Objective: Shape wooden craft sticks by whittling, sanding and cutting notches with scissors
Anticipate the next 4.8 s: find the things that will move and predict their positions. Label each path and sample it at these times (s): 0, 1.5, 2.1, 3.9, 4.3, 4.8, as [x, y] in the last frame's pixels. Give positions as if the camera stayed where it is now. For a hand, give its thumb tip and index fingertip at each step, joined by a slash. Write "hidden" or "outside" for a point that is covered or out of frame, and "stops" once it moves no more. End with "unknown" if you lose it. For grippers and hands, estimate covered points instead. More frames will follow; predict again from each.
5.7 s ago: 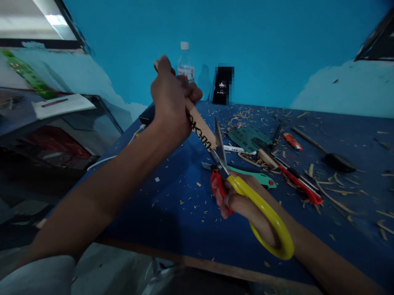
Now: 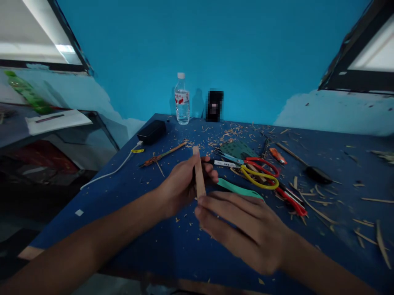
flat wooden stick with black markings: [199, 176] [213, 210] [202, 203] [224, 191] [189, 140] [174, 122]
left hand: [199, 154]/[212, 160] [216, 219]/[200, 220] [208, 203]/[196, 205] [224, 209]/[227, 210] [202, 157]/[204, 154] [198, 160]/[198, 140]
right hand: [215, 224]/[201, 216] [225, 221]/[201, 209] [214, 201]/[202, 198] [243, 172]/[243, 154] [252, 169]/[251, 163] [248, 174]/[251, 168]

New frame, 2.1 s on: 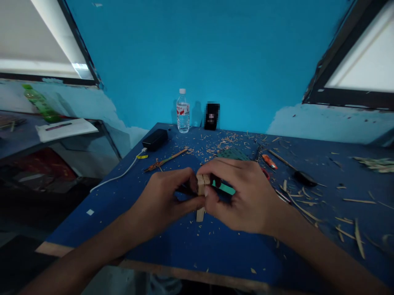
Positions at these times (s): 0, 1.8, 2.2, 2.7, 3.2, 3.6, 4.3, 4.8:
flat wooden stick with black markings: [201, 195] [219, 188] [191, 147] [179, 132] [181, 133] [182, 129] [186, 136] [186, 135]
scissors with yellow and red handles: [265, 173] [265, 173] [242, 171] [242, 168] [218, 187] [213, 187] [205, 188] [210, 192]
left hand: [206, 196]/[196, 198] [219, 202]/[222, 205] [201, 161]/[203, 158] [198, 163]/[198, 147] [198, 163]/[186, 146] [202, 166]/[188, 151] [206, 166]/[194, 157] [203, 166]/[195, 161]
right hand: [210, 192]/[202, 190] [237, 174]/[235, 158] [245, 173]/[245, 168] [241, 176]/[244, 171] [219, 211]/[212, 189] [212, 215]/[209, 191] [209, 210]/[204, 188] [208, 209]/[213, 208]

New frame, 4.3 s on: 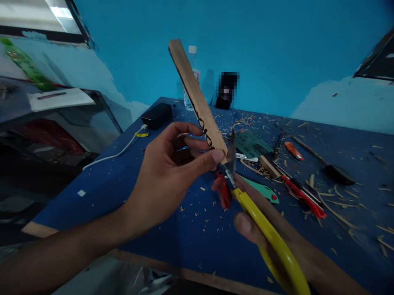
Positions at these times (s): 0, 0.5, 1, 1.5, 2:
scissors with yellow and red handles: [236, 193] [233, 191] [230, 191] [230, 188] [234, 191]
left hand: [227, 151]/[207, 135] [219, 150]/[208, 142] [222, 159]/[210, 147] [220, 157]/[208, 141] [227, 156]/[209, 141]
right hand: [227, 216]/[217, 180] [220, 207]/[226, 205] [223, 202]/[229, 206] [215, 196]/[223, 199] [225, 208]/[218, 192]

